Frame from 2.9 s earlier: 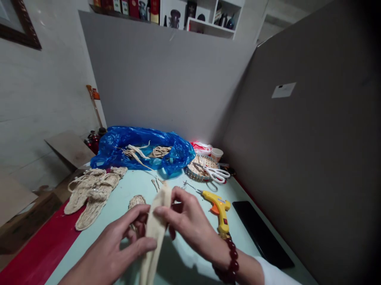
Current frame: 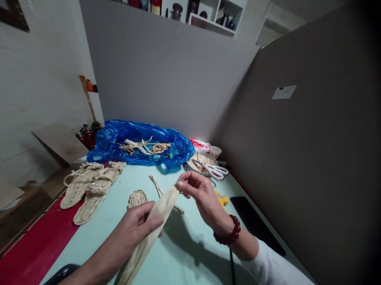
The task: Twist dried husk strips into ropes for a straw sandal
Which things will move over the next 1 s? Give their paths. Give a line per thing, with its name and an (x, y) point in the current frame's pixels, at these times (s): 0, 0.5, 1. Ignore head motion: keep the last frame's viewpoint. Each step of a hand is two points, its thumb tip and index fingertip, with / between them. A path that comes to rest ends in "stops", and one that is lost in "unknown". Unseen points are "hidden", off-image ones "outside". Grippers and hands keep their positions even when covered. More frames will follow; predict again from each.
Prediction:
wide pale corn husk strip: (151, 230) (190, 210) (184, 194)
left hand: (169, 215)/(169, 219) (186, 228)/(174, 234) (174, 200)/(159, 217)
right hand: (179, 181)/(181, 184) (220, 172)/(219, 173) (215, 181)/(214, 166)

